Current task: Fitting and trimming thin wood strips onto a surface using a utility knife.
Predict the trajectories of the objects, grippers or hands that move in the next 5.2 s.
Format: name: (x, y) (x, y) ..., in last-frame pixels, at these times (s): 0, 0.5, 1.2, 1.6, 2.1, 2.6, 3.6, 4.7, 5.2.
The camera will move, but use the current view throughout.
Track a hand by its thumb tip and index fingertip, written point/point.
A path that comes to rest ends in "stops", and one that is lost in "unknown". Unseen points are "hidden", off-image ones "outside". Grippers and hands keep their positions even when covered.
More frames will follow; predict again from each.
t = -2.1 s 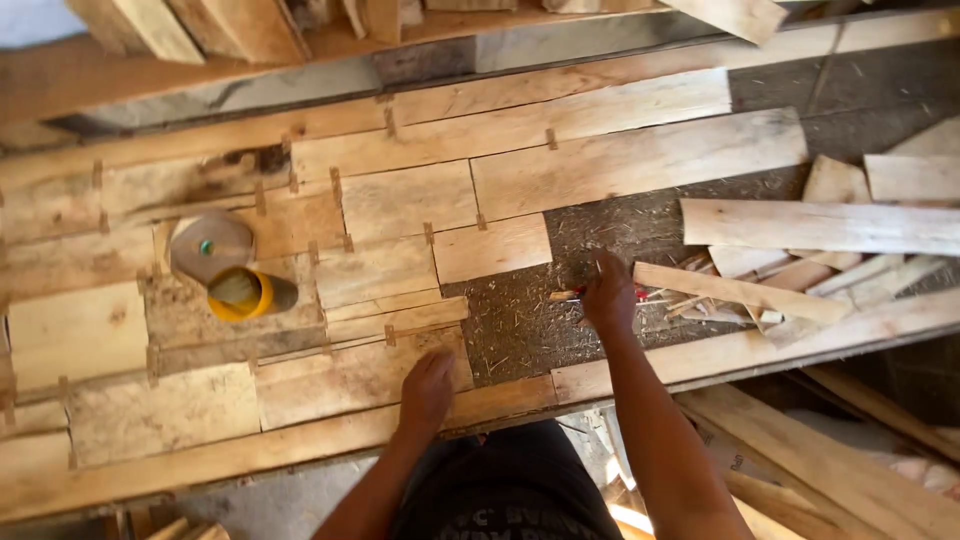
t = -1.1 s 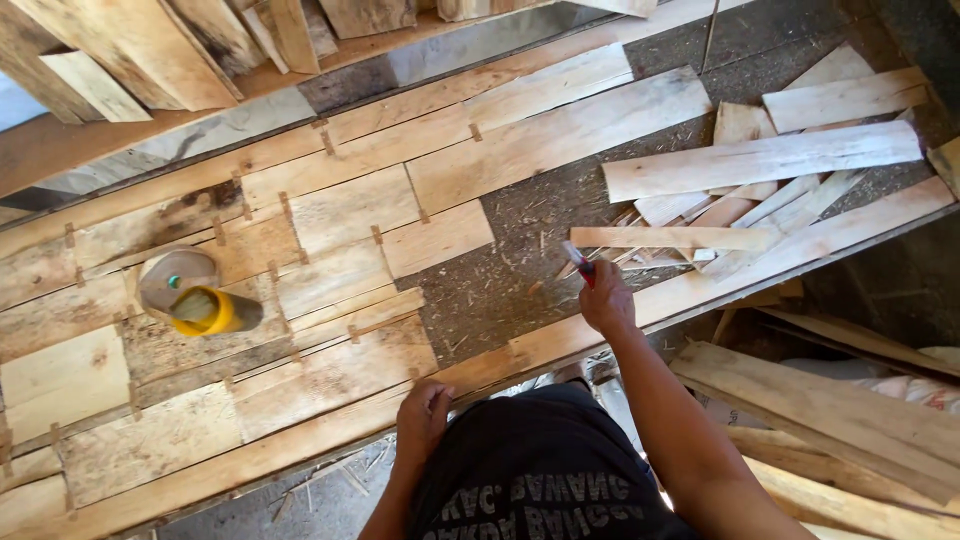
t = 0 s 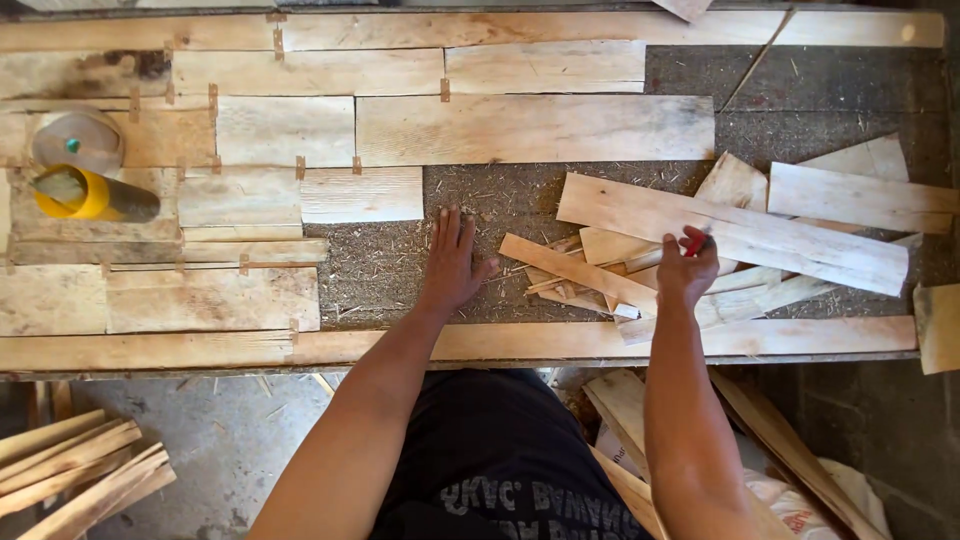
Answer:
red utility knife: (694, 241) (653, 224) (586, 194) (502, 196) (498, 198) (536, 224) (564, 279) (659, 230) (712, 201)
long wide pale wood strip: (732, 234) (716, 243) (673, 199) (591, 190) (583, 193) (640, 205) (649, 282) (752, 251) (789, 231)
left hand: (497, 258)/(469, 215) (535, 324)/(543, 279) (516, 296)/(519, 269) (389, 240)/(399, 209) (396, 240)/(410, 210) (400, 237)/(412, 214) (477, 290)/(474, 283) (445, 318)/(444, 310) (512, 307)/(488, 268)
right hand: (677, 237)/(694, 238) (643, 257)/(662, 189) (592, 224)/(599, 163) (516, 223)/(511, 163) (511, 226)/(508, 167) (557, 228)/(549, 185) (570, 304)/(577, 247) (662, 258)/(683, 205) (709, 224)/(745, 170)

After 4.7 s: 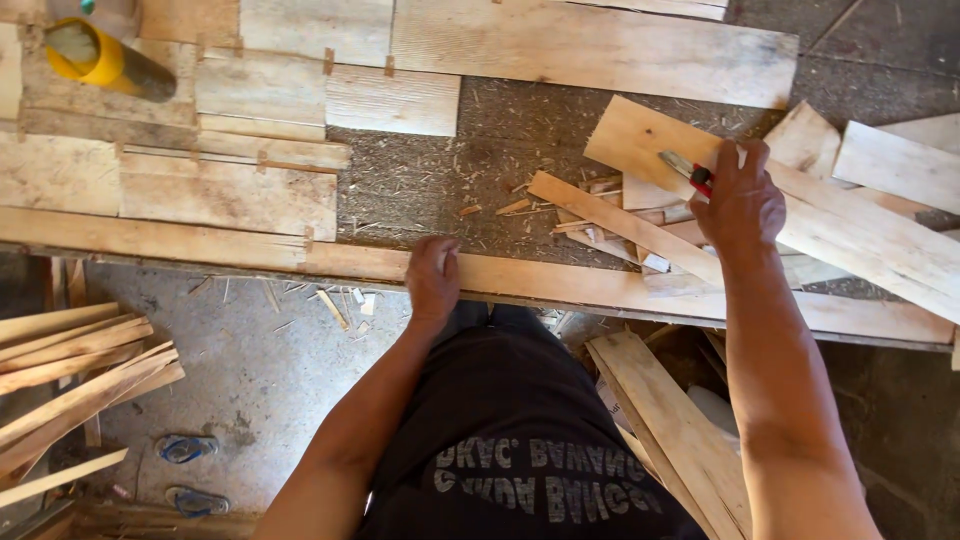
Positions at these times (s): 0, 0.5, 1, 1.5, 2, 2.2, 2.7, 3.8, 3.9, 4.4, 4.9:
red utility knife: (694, 175) (759, 147) (748, 162) (658, 229) (669, 200) (559, 190) (424, 167) (429, 166) (430, 165) (448, 170) (454, 166)
long wide pale wood strip: (787, 210) (824, 193) (818, 213) (801, 161) stops
narrow tan wood strip: (627, 228) (627, 228) (627, 228) (618, 220) (667, 180) (579, 186) (485, 173) (490, 173) (491, 174) (515, 180) (524, 186)
left hand: (454, 250)/(454, 242) (525, 246)/(504, 202) (535, 258)/(531, 227) (443, 257)/(427, 229) (333, 217)/(310, 185) (314, 202)/(301, 172) (308, 191)/(300, 165) (306, 190)/(300, 174) (304, 188)/(301, 180) (287, 188)/(268, 162) (284, 186)/(270, 160)
right hand: (693, 207)/(726, 148) (750, 173)/(804, 114) (743, 193)/(781, 136) (652, 246)/(666, 216) (648, 216)/(664, 202) (558, 204)/(567, 186) (427, 184)/(431, 163) (433, 187)/(433, 159) (435, 186)/(433, 158) (453, 188)/(453, 162) (459, 188)/(463, 164)

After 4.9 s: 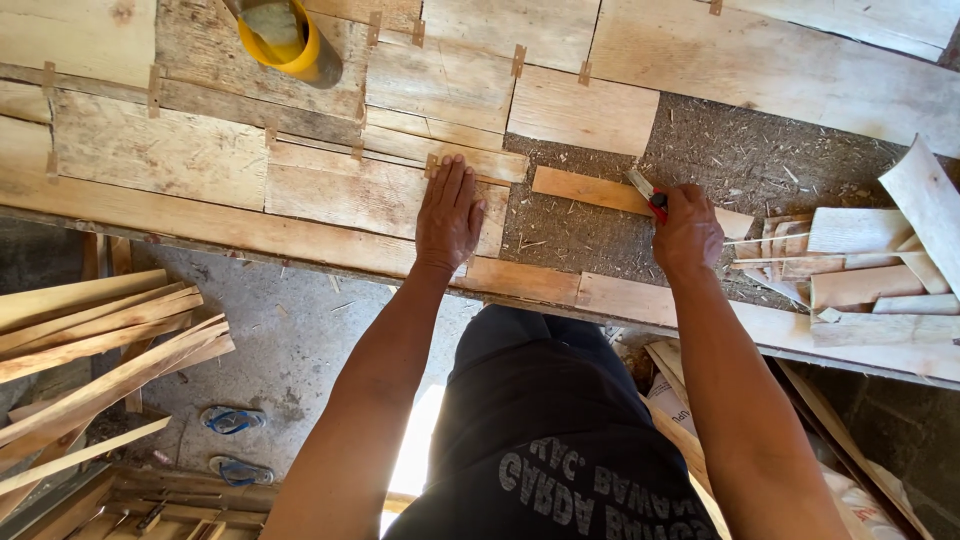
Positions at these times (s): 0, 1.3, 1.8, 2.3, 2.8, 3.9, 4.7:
red utility knife: (653, 198) (600, 175) (598, 180) (593, 183) (566, 182) (603, 184) (613, 185)
narrow tan wood strip: (642, 201) (591, 169) (586, 175) (584, 178) (578, 180) (616, 187) (631, 187)
right hand: (654, 222)/(663, 197) (606, 181)/(608, 165) (603, 188)/(605, 173) (597, 197)/(602, 169) (567, 201)/(572, 170) (603, 202)/(610, 176) (620, 199)/(621, 177)

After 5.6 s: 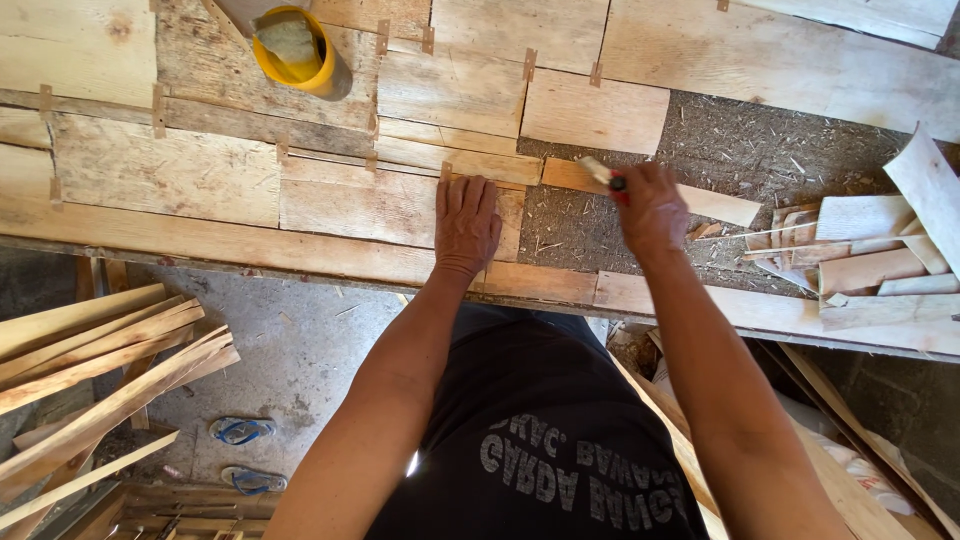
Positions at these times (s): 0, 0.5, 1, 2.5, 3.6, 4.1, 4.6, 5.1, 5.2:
red utility knife: (610, 179) (533, 170) (561, 167) (633, 176) (711, 228) (756, 235) (797, 235) (745, 237) (736, 233)
left hand: (494, 217)/(491, 181) (496, 215)/(487, 182) (497, 214)/(489, 183) (526, 211)/(537, 178) (509, 213)/(536, 185) (514, 212)/(541, 185) (522, 213)/(544, 189) (667, 263)/(675, 211) (678, 256)/(684, 207)
right hand: (611, 193)/(618, 178) (530, 189)/(538, 160) (554, 183)/(561, 165) (625, 199)/(629, 171) (689, 239)/(718, 240) (739, 240)/(761, 239) (788, 245)/(789, 244) (771, 240)/(754, 230) (761, 240)/(746, 225)

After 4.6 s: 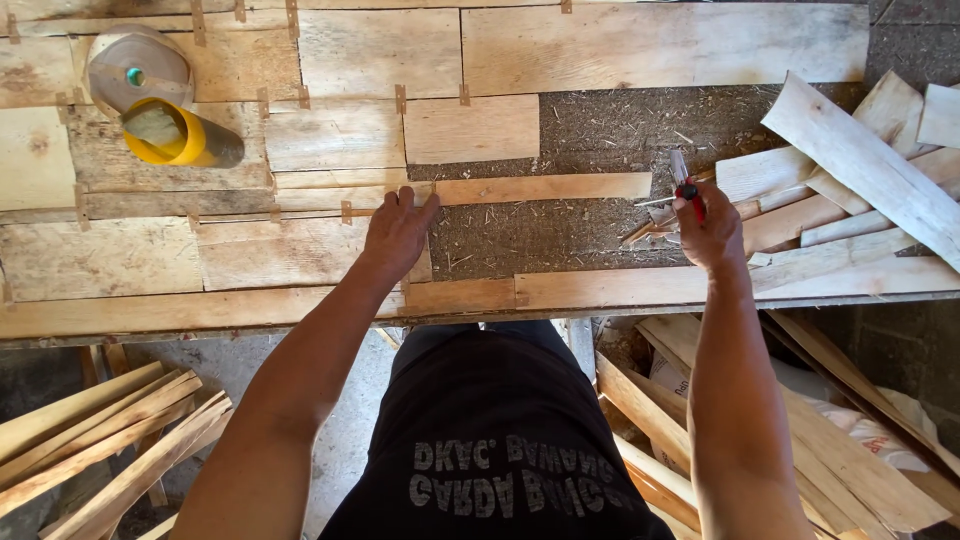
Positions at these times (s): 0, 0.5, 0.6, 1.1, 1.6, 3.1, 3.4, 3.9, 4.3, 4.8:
red utility knife: (687, 187) (636, 201) (630, 199) (631, 198) (634, 201) (711, 200) (713, 186) (632, 209) (611, 206) (611, 204)
left hand: (416, 225)/(433, 199) (570, 243)/(563, 192) (580, 234)/(572, 186) (579, 232)/(573, 187) (579, 235)/(576, 190) (577, 240)/(575, 194) (583, 240)/(575, 191) (594, 245)/(593, 190) (590, 242)/(588, 188) (584, 238)/(596, 193)
right hand: (679, 199)/(684, 199) (661, 198)/(642, 192) (655, 201)/(636, 189) (652, 200)/(633, 187) (657, 203)/(638, 190) (745, 211)/(712, 190) (738, 196)/(714, 182) (636, 231)/(645, 198) (611, 239)/(626, 196) (606, 240)/(623, 195)

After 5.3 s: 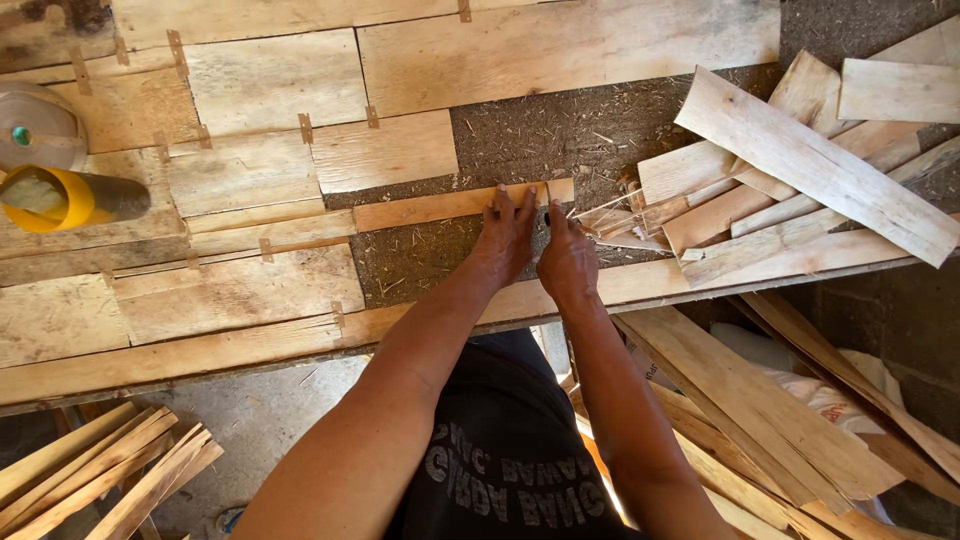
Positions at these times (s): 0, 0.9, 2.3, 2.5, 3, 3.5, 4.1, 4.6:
red utility knife: (549, 213) (556, 236) (550, 218) (550, 225) (586, 236) (577, 168) (567, 163) (592, 194)
left hand: (533, 256)/(533, 201) (531, 262)/(528, 209) (528, 267)/(515, 221) (533, 267)/(520, 219) (536, 274)/(528, 210) stops
right hand: (549, 248)/(555, 202) (560, 261)/(560, 226) (560, 246)/(557, 208) (556, 255)/(555, 218) (570, 253)/(586, 234) (539, 191)/(584, 183) (542, 193)/(570, 188) (593, 201)/(598, 186)

